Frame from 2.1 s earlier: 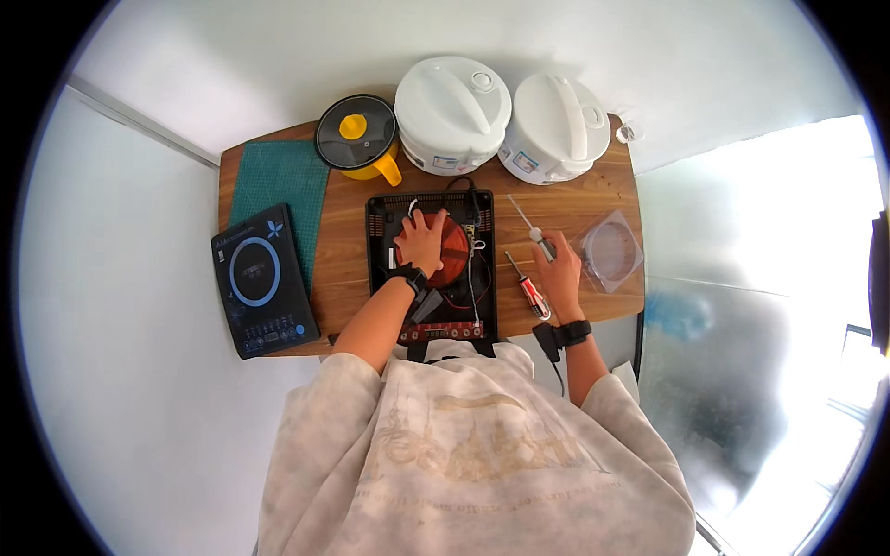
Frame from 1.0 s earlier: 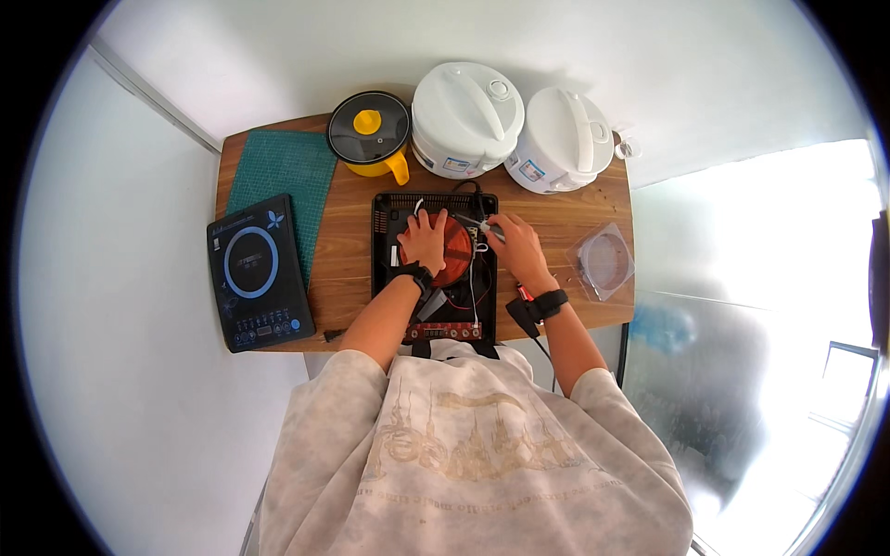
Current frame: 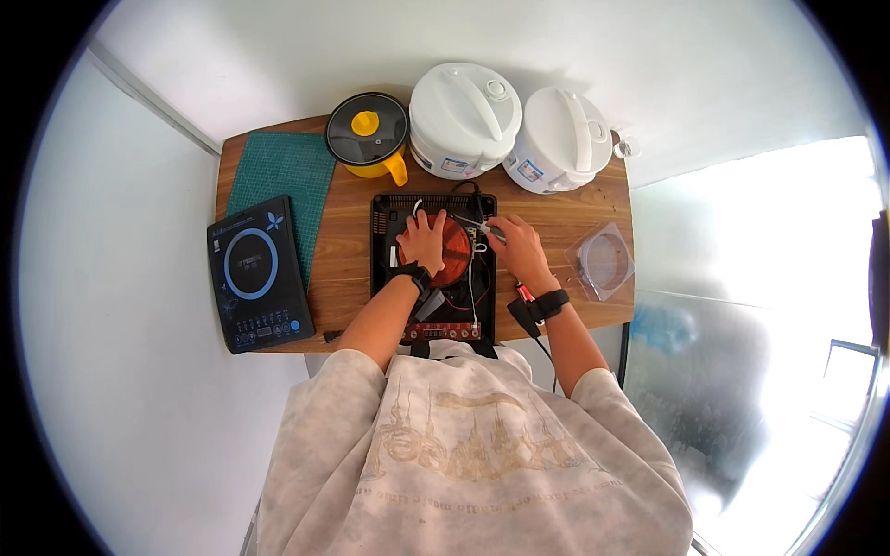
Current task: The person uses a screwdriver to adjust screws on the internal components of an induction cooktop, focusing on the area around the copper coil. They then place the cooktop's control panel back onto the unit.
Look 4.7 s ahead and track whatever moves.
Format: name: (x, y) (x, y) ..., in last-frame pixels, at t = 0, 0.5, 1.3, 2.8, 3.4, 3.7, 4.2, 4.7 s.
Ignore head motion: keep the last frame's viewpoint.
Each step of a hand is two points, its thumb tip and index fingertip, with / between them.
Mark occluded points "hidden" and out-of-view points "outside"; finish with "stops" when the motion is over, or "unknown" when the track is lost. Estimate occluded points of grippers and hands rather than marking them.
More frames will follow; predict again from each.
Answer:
gray and white screwdriver: (487, 228) (490, 227) (454, 252) (487, 240) (491, 231) (488, 229) (484, 212) (447, 247)
right hand: (492, 235)/(490, 223) (497, 235)/(495, 224) (447, 277)/(456, 259) (490, 249)/(492, 238) (494, 238)/(490, 225) (493, 238)/(488, 228) (488, 222)/(487, 218) (438, 251)/(451, 241)

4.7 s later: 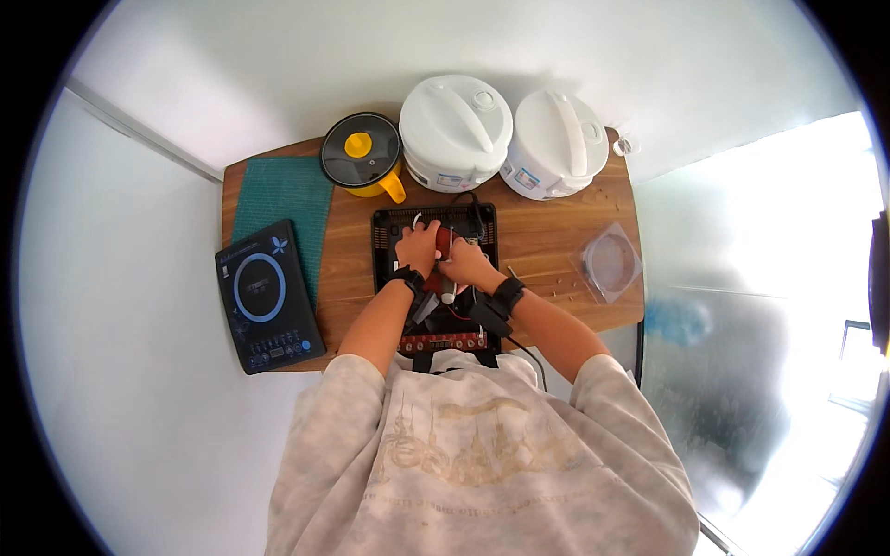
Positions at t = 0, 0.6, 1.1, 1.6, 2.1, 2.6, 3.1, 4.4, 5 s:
gray and white screwdriver: (449, 260) (489, 248) (498, 236) (491, 237) (491, 234) (486, 238) (483, 255) (492, 235) (491, 227)
right hand: (441, 264)/(453, 254) (487, 256)/(487, 243) (496, 239)/(499, 231) (489, 238)/(486, 232) (492, 237)/(487, 232) (483, 239)/(480, 235) (481, 247)/(472, 247) (490, 241)/(489, 228) (498, 234)/(487, 226)

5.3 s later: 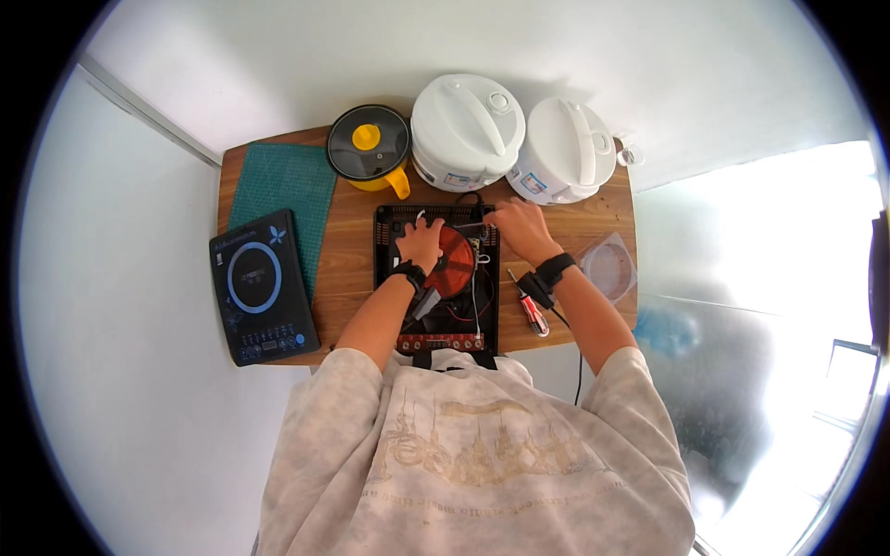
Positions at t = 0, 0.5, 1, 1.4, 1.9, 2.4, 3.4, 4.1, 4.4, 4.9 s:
gray and white screwdriver: (494, 222) (479, 248) (494, 241) (501, 233) (499, 229) (491, 242) stops
left hand: (438, 254)/(438, 223) (438, 254)/(439, 223) (439, 255)/(439, 224) (439, 255)/(439, 223) (438, 254)/(438, 224) (439, 255)/(438, 224) (438, 254)/(439, 223) (424, 257)/(418, 242) (411, 258)/(395, 246) (404, 259)/(396, 255)
right hand: (503, 226)/(491, 225) (476, 253)/(476, 242) (490, 246)/(494, 236) (504, 241)/(498, 233) (505, 236)/(497, 233) (486, 247)/(494, 243) (486, 248)/(486, 247) stops

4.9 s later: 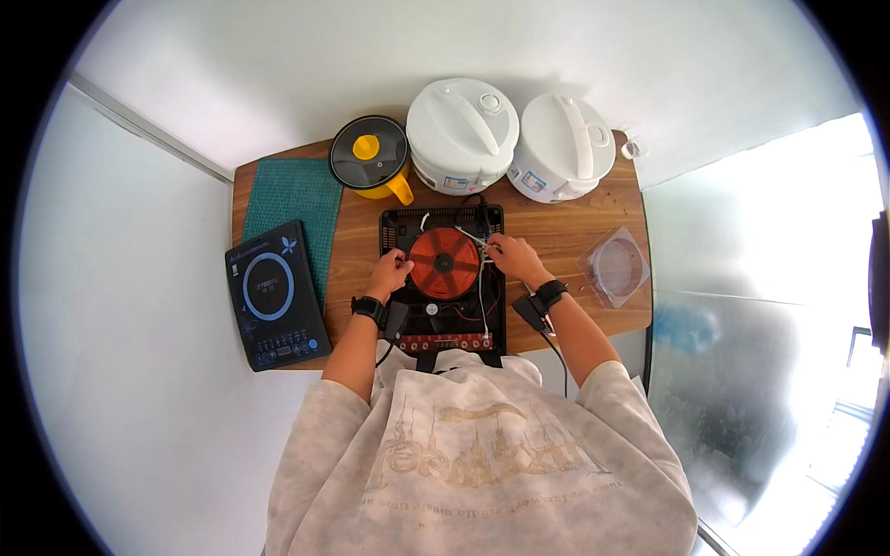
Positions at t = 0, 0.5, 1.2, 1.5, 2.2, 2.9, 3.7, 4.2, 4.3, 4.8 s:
gray and white screwdriver: (491, 247) (493, 247) (496, 244) (497, 242) (494, 243) (496, 231) (467, 265) (486, 257) (497, 250) (495, 237)
right hand: (487, 248)/(490, 245) (492, 247)/(492, 246) (496, 243)/(496, 244) (495, 242)/(495, 243) (496, 243)/(495, 243) (498, 236)/(501, 235) (456, 264)/(470, 271) (481, 258)/(480, 262) (490, 255)/(490, 251) (500, 246)/(491, 235)

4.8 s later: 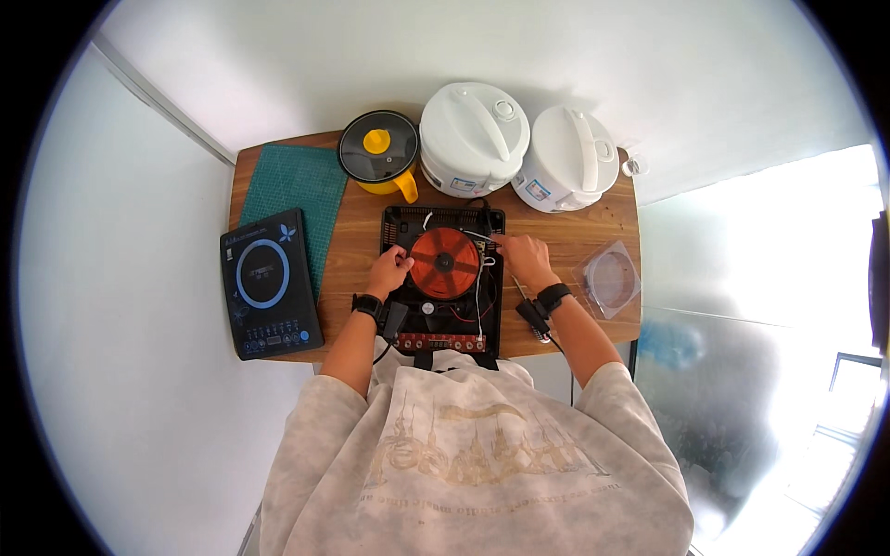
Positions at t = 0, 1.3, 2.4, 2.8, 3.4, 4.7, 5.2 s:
right hand: (501, 252)/(494, 240) (488, 231)/(490, 232) (500, 251)/(493, 240) (507, 247)/(493, 233) (504, 243)/(493, 233) (494, 254)/(496, 248) (498, 250)/(496, 242)

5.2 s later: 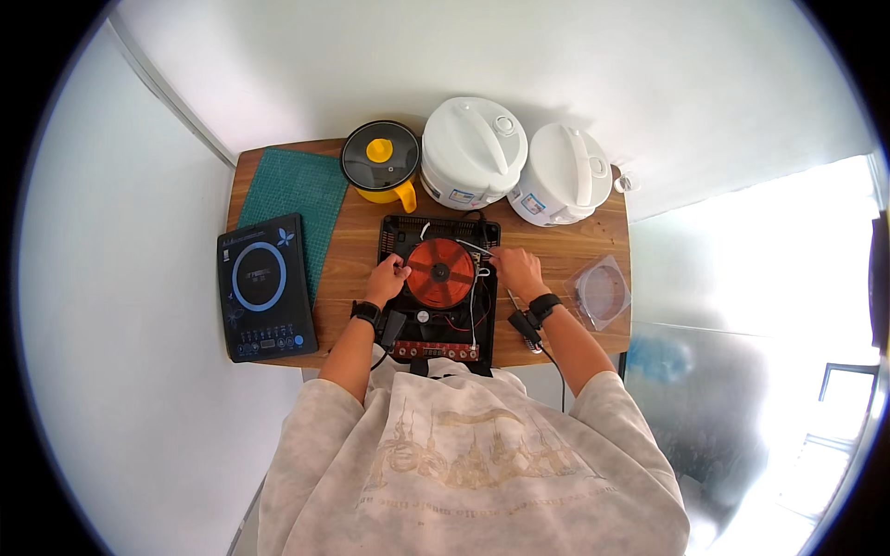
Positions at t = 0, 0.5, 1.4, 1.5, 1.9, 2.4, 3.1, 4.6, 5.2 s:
left hand: (409, 269)/(399, 266) (408, 270)/(399, 266) (408, 270)/(400, 270) (408, 271)/(400, 270) (407, 269)/(399, 268) (406, 269)/(398, 268) (409, 271)/(398, 269) (439, 277)/(434, 272) (437, 279)/(434, 270)

